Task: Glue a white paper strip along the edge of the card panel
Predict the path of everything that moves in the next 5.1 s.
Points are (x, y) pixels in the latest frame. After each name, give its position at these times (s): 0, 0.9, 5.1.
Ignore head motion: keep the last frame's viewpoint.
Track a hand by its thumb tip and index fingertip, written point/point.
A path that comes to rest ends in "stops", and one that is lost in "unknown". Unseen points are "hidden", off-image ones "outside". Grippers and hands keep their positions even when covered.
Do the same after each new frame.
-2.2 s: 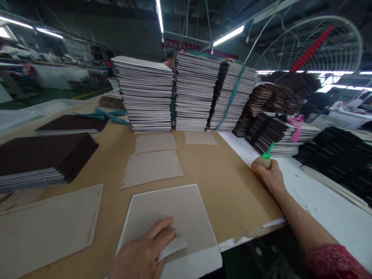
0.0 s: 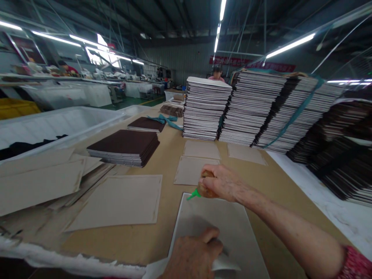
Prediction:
glue bottle with green nozzle: (205, 186) (249, 191) (328, 203)
right hand: (205, 182)/(206, 185) (245, 185)/(245, 188) (250, 215)/(254, 229)

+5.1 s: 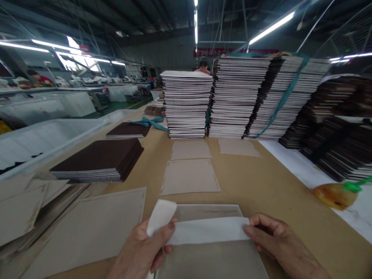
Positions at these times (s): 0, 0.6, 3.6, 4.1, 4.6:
white paper strip: (208, 230) (206, 216) (203, 213) (204, 213) (201, 213)
right hand: (245, 225)/(251, 239) (238, 213)/(240, 217) (238, 214)/(233, 216) (241, 213)/(239, 220) (241, 217)/(235, 209)

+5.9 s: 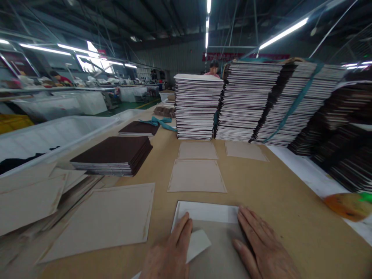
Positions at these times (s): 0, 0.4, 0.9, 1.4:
left hand: (173, 266)/(188, 222) (173, 258)/(186, 221) (173, 254)/(184, 218) (173, 255)/(186, 222)
right hand: (237, 242)/(237, 216) (249, 248)/(243, 227) (232, 250)/(224, 223) (223, 250)/(216, 219)

